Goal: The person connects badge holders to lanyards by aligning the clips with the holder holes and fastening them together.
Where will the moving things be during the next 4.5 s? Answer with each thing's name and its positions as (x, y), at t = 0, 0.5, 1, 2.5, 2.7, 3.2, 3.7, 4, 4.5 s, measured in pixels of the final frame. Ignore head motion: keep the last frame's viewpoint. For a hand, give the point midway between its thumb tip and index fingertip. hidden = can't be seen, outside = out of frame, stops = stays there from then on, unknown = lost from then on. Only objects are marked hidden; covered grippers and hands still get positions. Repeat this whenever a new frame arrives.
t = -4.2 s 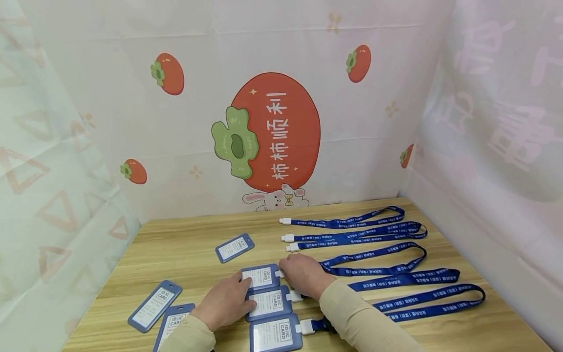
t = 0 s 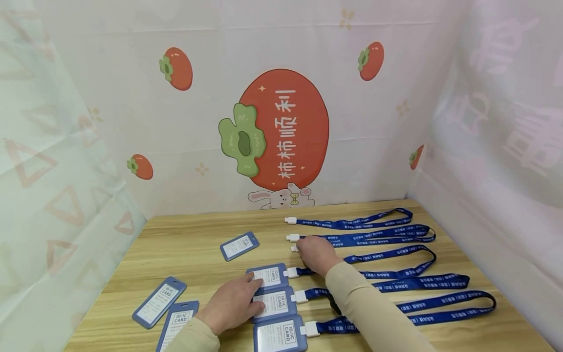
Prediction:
left hand: (259, 297) (258, 294) (254, 281) (245, 272) (245, 273) (246, 274) (248, 278) stops

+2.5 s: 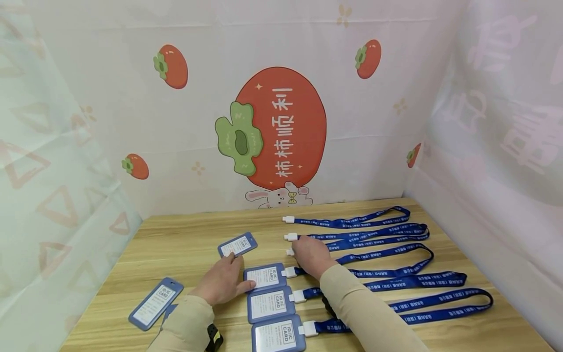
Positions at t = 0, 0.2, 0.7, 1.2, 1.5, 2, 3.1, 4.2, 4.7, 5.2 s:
blue badge holder: (238, 245) (238, 246) (238, 248) (241, 249) (243, 250) (245, 252) stops

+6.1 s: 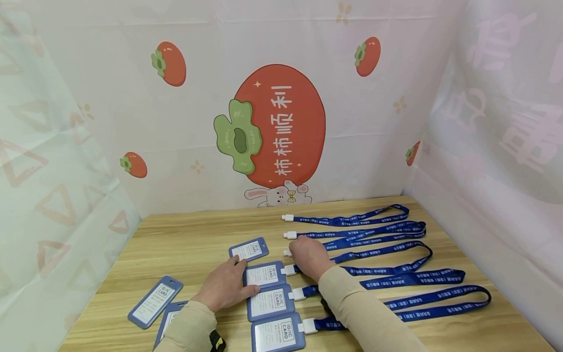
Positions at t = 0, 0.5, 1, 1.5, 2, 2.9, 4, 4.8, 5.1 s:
blue badge holder: (249, 250) (250, 250) (250, 250) (253, 250) (258, 251) (260, 252) (263, 253) stops

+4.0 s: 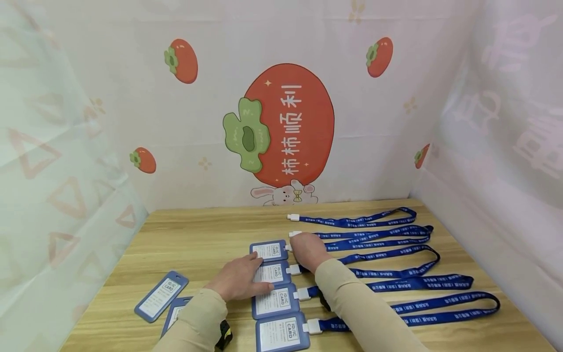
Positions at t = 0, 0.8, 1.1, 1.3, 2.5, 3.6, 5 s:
blue badge holder: (177, 315) (177, 315) (177, 315) (177, 315) (177, 315) (177, 315) (179, 329)
left hand: (264, 275) (264, 276) (265, 275) (264, 274) (261, 279) (246, 301) (198, 288)

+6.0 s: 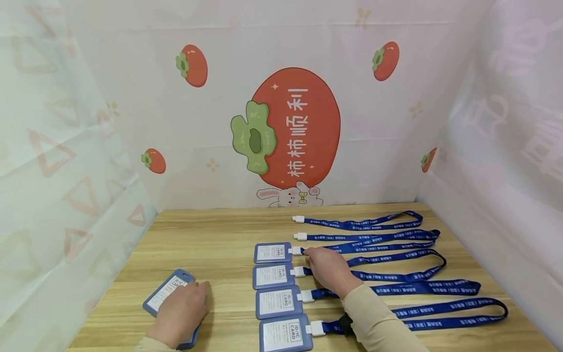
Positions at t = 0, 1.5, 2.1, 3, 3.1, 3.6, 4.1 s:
blue badge holder: (186, 326) (192, 322) (195, 314) (198, 303) (199, 300) (207, 289) (213, 280)
left hand: (202, 304) (211, 309) (207, 311) (211, 321) (211, 319) (216, 307) (220, 295)
right hand: (302, 258) (296, 241) stops

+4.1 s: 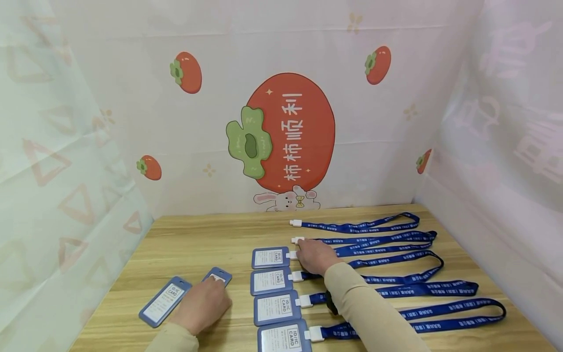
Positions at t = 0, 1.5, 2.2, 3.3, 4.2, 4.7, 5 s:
blue badge holder: (209, 286) (220, 267) (223, 261) (228, 252) (230, 249) (233, 247) (237, 246)
left hand: (217, 302) (227, 278) (230, 270) (235, 261) (237, 257) (241, 255) (244, 254)

